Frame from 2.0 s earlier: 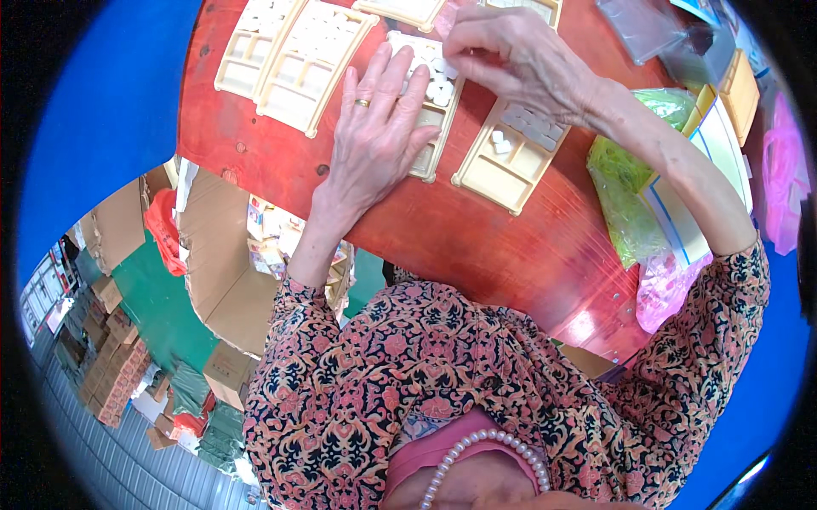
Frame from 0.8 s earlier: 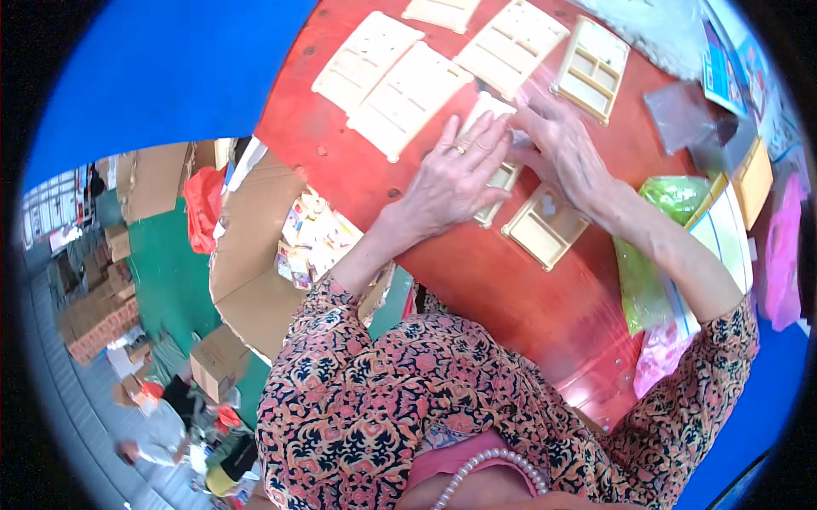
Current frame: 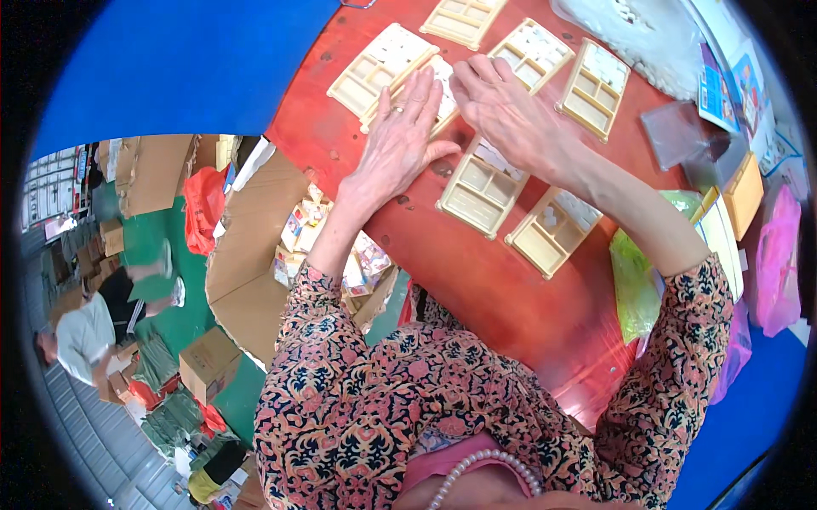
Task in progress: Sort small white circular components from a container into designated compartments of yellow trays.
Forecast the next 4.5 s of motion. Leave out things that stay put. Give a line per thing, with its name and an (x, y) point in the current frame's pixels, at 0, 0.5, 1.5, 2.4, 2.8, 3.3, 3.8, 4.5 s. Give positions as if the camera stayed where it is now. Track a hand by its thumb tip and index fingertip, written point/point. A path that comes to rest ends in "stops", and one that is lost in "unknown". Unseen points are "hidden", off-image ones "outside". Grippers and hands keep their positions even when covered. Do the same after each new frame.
left hand: (456, 146)/(438, 81) (407, 93)/(385, 48) (410, 113)/(393, 67) (411, 112)/(389, 64) unknown
right hand: (482, 109)/(467, 82) (477, 79)/(456, 63) (452, 40)/(454, 35) (476, 92)/(472, 75) (464, 95)/(461, 79) (474, 96)/(463, 83) (432, 90)/(411, 79) (442, 69)/(409, 52)

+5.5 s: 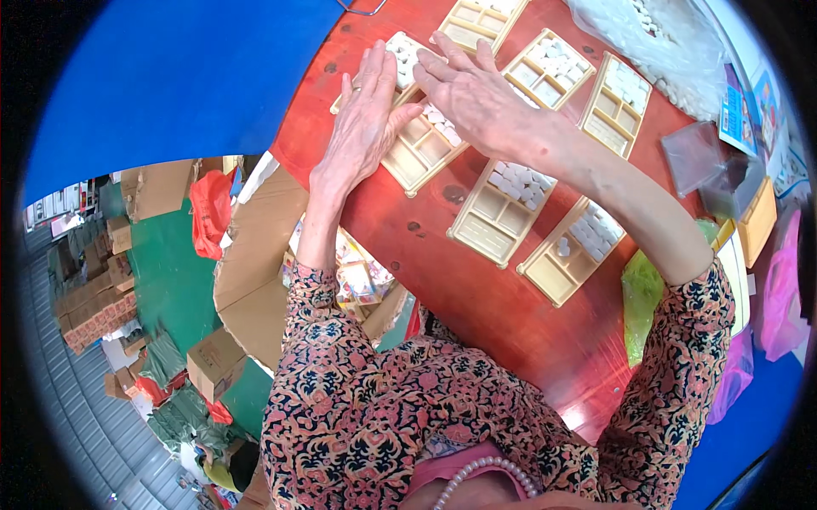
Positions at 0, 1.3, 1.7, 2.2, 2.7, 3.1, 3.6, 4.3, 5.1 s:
left hand: (424, 112)/(393, 55) (425, 104)/(403, 53) (419, 85)/(397, 35) (480, 159)/(465, 82) (534, 272)/(559, 208) (551, 258)/(575, 190) (539, 254)/(572, 191) (540, 254)/(572, 195) (534, 229)/(538, 218)
right hand: (461, 102)/(423, 66) (487, 69)/(454, 44) (654, 100)/(618, 70) (623, 193)/(607, 178) (604, 229)/(580, 195) (618, 208)/(609, 194) (598, 237)/(583, 209) (584, 230)/(591, 227) (594, 229)/(607, 231)

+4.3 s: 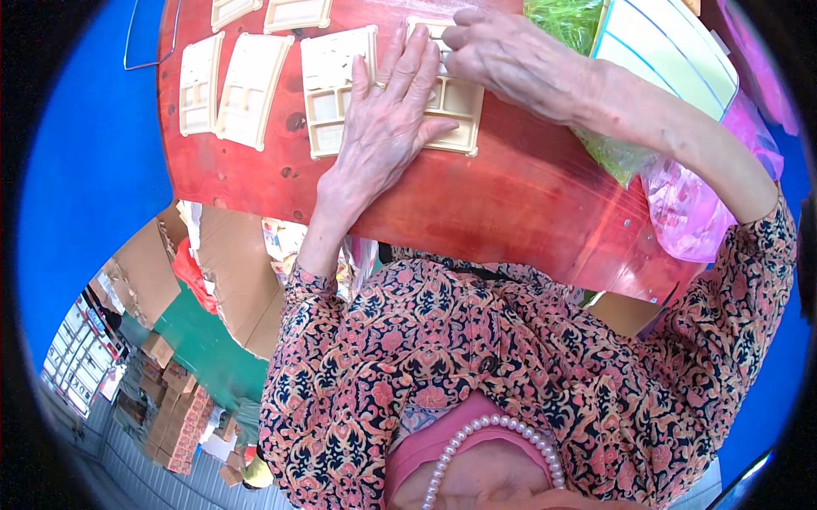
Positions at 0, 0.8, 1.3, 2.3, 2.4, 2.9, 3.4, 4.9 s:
small white piece: hidden hidden hidden (322, 97) (325, 95) (366, 34) (372, 4) hidden
left hand: (450, 127)/(435, 48) (417, 106)/(409, 93) (437, 110)/(421, 100) (364, 105)/(357, 104) (363, 106)/(354, 104) (431, 94)/(362, 21) (422, 105)/(366, 28) outside
right hand: (469, 73)/(476, 66) (472, 63)/(492, 57) (478, 56)/(484, 44) (391, 54)/(394, 40) (370, 85)/(376, 76) (392, 45)/(399, 48) (392, 18)/(407, 23) outside

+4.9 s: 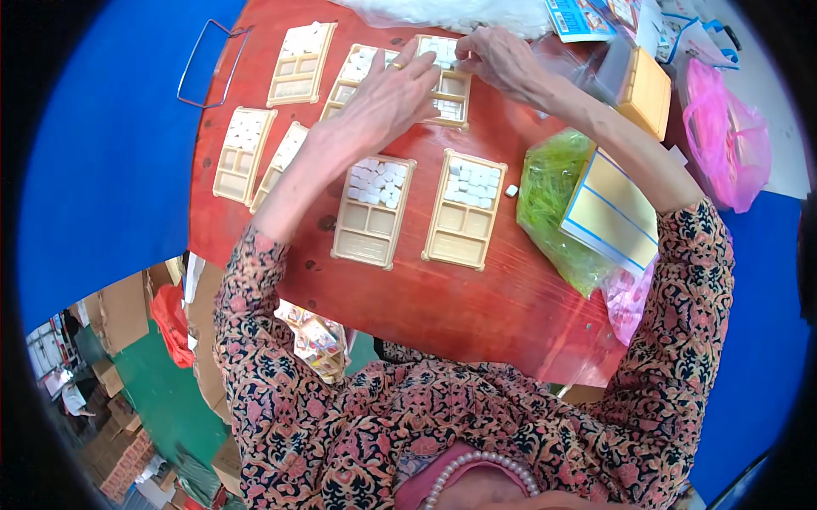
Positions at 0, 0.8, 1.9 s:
right hand: (462, 60)/(464, 51) (444, 64)/(445, 62) (457, 27)/(455, 21)

